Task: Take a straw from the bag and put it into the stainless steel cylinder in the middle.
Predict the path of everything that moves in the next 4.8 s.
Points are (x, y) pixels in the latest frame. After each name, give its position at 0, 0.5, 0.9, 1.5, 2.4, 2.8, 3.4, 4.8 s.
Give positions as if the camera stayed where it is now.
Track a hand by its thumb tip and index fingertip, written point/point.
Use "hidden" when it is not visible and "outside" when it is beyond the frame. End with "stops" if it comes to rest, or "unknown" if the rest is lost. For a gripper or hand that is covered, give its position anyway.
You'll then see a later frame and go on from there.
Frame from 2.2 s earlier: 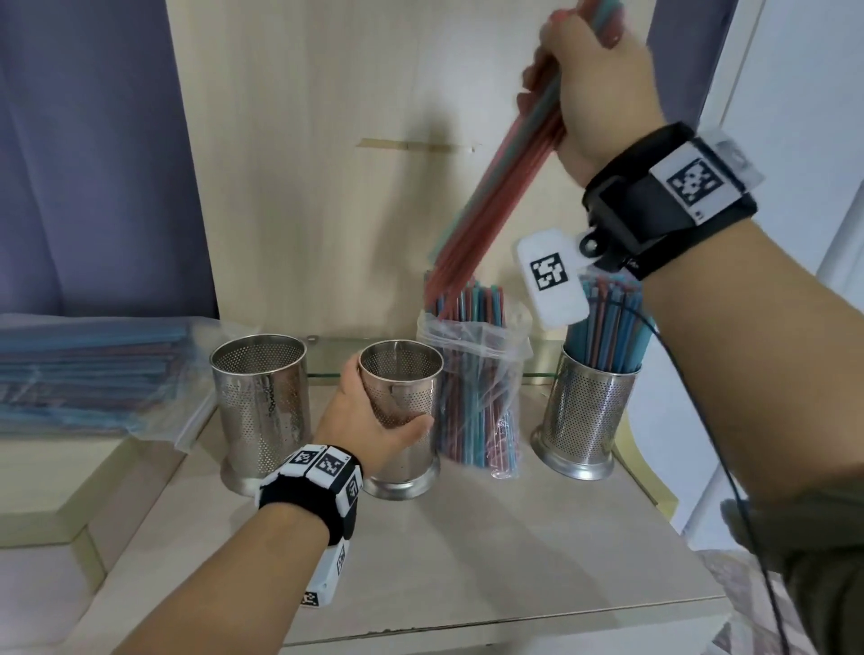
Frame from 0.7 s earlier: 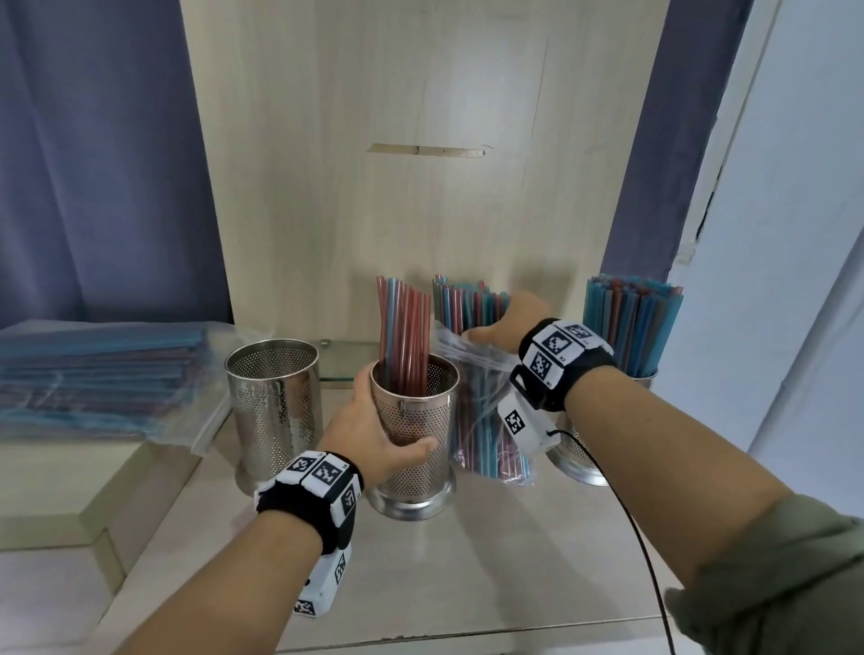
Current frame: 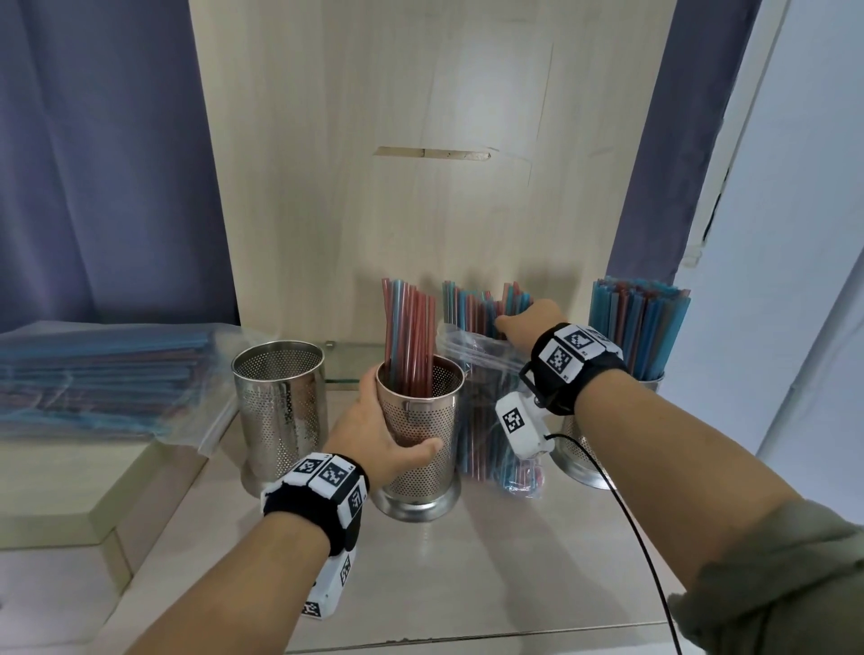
bunch of mostly blue straws: (513, 371) (523, 328) (546, 229) (425, 305) hidden hidden hidden hidden
right hand: (498, 320)/(511, 328) (514, 275)/(514, 282) (556, 151)/(559, 150) (408, 242)/(408, 246) (359, 314)/(422, 240) (379, 300)/(419, 242) (401, 335)/(401, 284) (470, 344)/(491, 353)

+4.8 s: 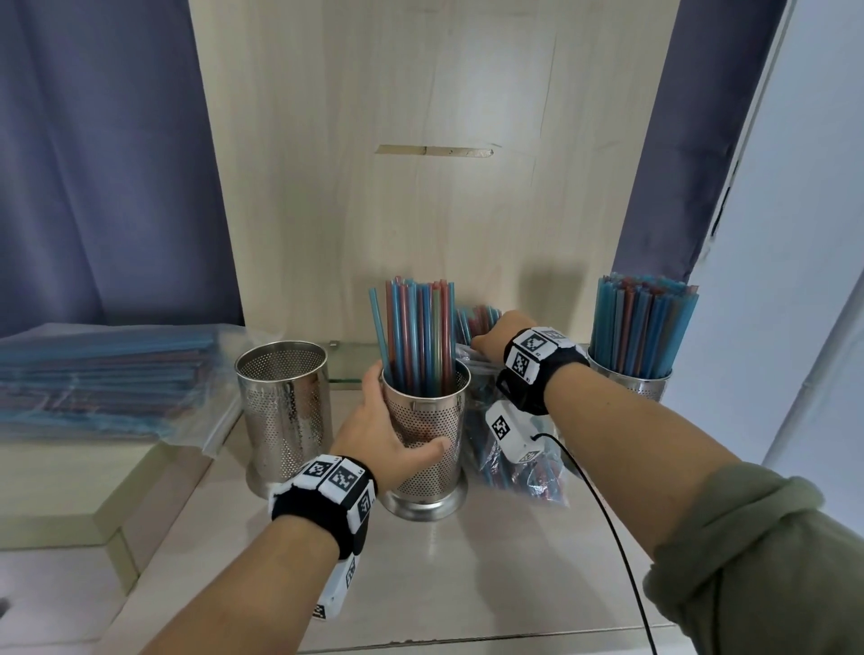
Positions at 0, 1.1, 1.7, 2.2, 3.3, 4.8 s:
bunch of red and blue straws: hidden (544, 261) (557, 164) (438, 286) (428, 354) hidden
right hand: (474, 342)/(495, 351) (552, 202)/(551, 203) (574, 85)/(579, 81) (428, 224)/(431, 219) (393, 309)/(400, 255) (458, 385)/(510, 350)

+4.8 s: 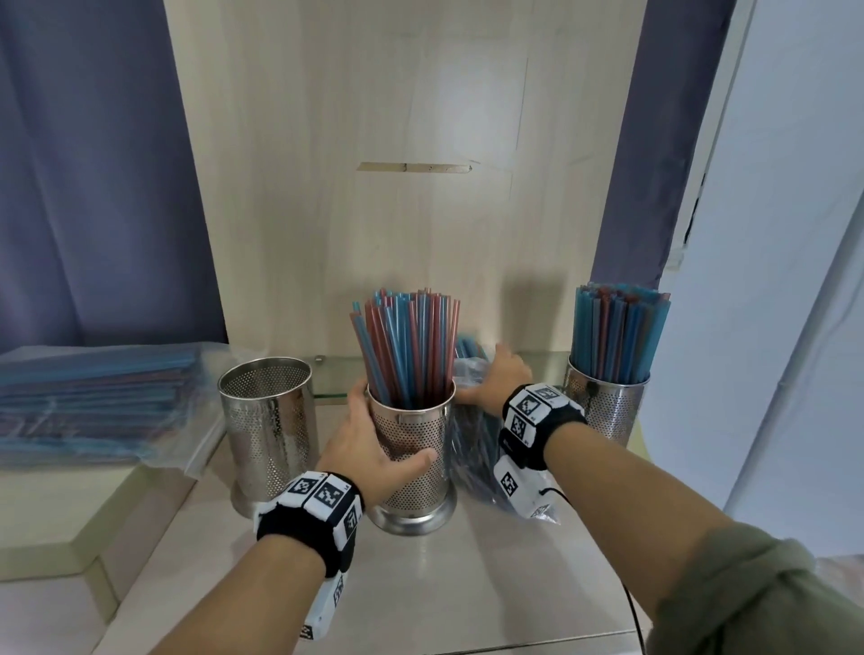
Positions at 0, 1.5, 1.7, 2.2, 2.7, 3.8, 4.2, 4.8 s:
bunch of teal and red straws: hidden hidden (504, 405) (511, 358) (556, 210) (452, 327) (431, 360) hidden
right hand: (444, 396)/(494, 359) (477, 369)/(504, 377) (495, 355)/(511, 354) (502, 306)/(504, 312) (569, 140)/(578, 134) (450, 289)/(476, 238) (411, 330)/(421, 304) (399, 303)/(442, 221)

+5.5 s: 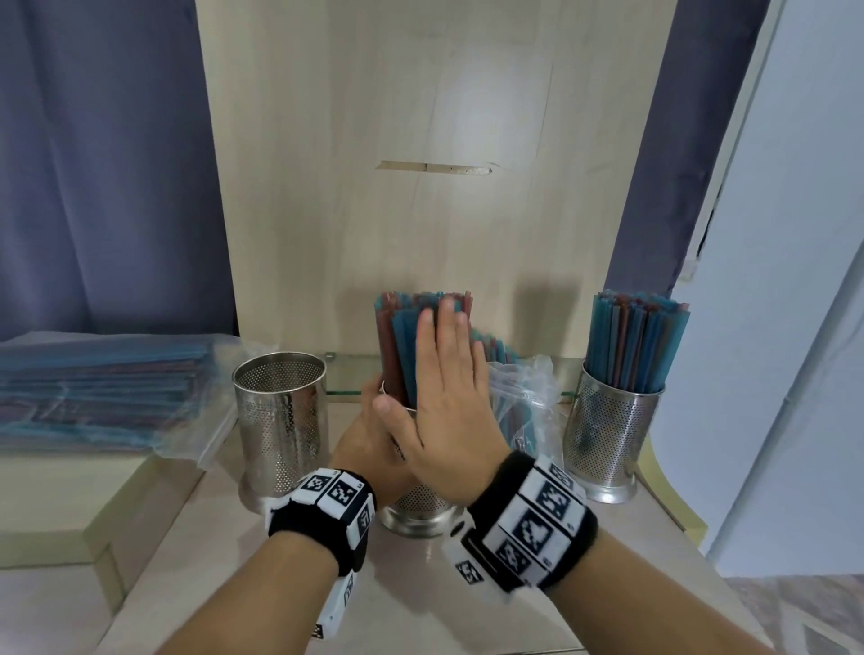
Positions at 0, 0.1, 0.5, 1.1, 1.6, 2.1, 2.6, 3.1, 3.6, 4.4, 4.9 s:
clear plastic zip bag: (524, 419) (524, 419) (524, 419) (503, 455) (506, 398) (503, 407) (499, 437) stops
bunch of dark red and blue straws: hidden hidden hidden hidden hidden hidden (518, 370) (543, 295) (578, 202) (455, 372) (442, 383)
left hand: (433, 429)/(396, 366) (426, 427)/(393, 368) (444, 453)/(388, 372) stops
right hand: (378, 393)/(426, 315) (372, 424)/(402, 346) (476, 389)/(495, 344) (468, 409)/(514, 385) (489, 355)/(513, 342) (495, 324)/(528, 340) (513, 333)/(514, 345) (540, 254)/(541, 258) (590, 115)/(591, 133) (421, 335)/(433, 333) (500, 305)/(530, 280)

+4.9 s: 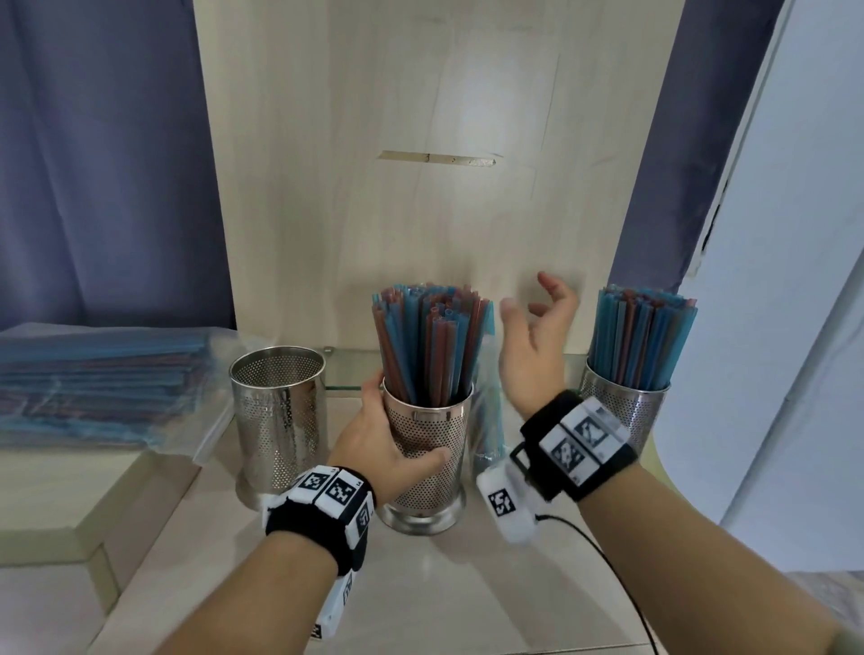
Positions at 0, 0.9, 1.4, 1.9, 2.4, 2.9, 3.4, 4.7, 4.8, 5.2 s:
bunch of green, blue and red straws: hidden (485, 396) (497, 386) (506, 372) (491, 396) (496, 402) (516, 353) (623, 240) (644, 247) (617, 316)
left hand: (449, 452)/(394, 365) (447, 451)/(393, 365) (448, 451)/(393, 363) (448, 450)/(391, 364) (448, 451)/(393, 364) (449, 451)/(394, 363) (448, 452)/(394, 365) (448, 451)/(390, 367) (447, 452)/(389, 368) (453, 441)/(380, 347)
right hand: (504, 300)/(535, 274) (463, 352)/(478, 366) (483, 352)/(499, 361) (500, 334)/(501, 344) (457, 335)/(479, 364) (467, 359)/(485, 371) (493, 325)/(499, 320) (647, 163)/(664, 163) (668, 165)/(688, 165) (647, 226)/(670, 230)

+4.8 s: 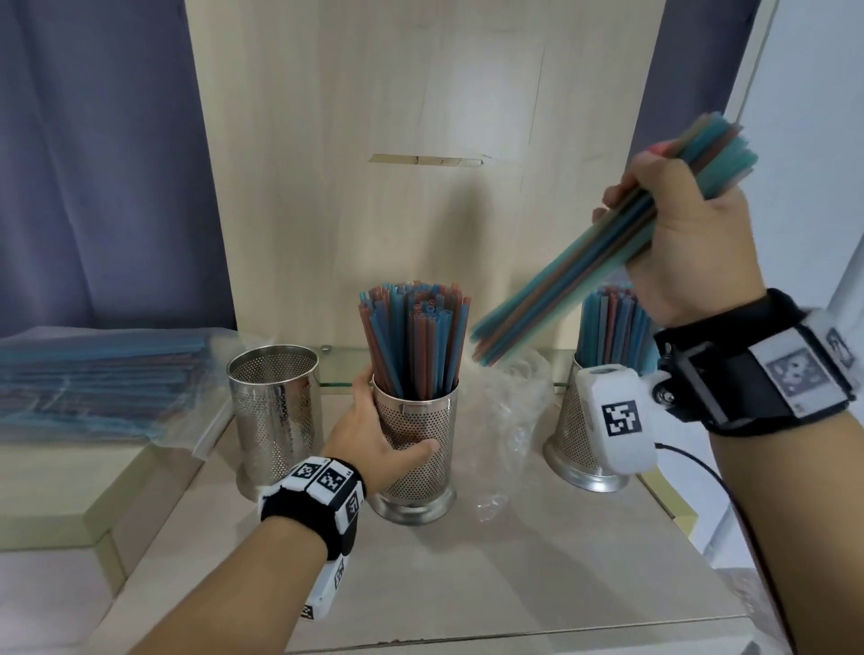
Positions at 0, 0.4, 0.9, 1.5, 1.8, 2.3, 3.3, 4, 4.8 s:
bunch of green, blue and red straws: (610, 243) (584, 310) (565, 318) (568, 322) (545, 309) (606, 338) (602, 345) (552, 328) (534, 252)
left hand: (435, 444)/(380, 364) (438, 433)/(370, 344) (415, 422)/(375, 337) (425, 350)/(374, 300) (444, 375)/(373, 287) (436, 333)/(361, 257) (445, 335)/(359, 258) (440, 322)/(395, 251) (444, 281)/(449, 266)
right hand: (631, 165)/(647, 164) (610, 224)/(629, 227) (612, 247)/(623, 255) (608, 254)/(623, 260) (568, 242)/(577, 247) (642, 279)/(647, 285) (634, 282)/(644, 289) (591, 269)/(603, 275) (563, 183)/(575, 187)

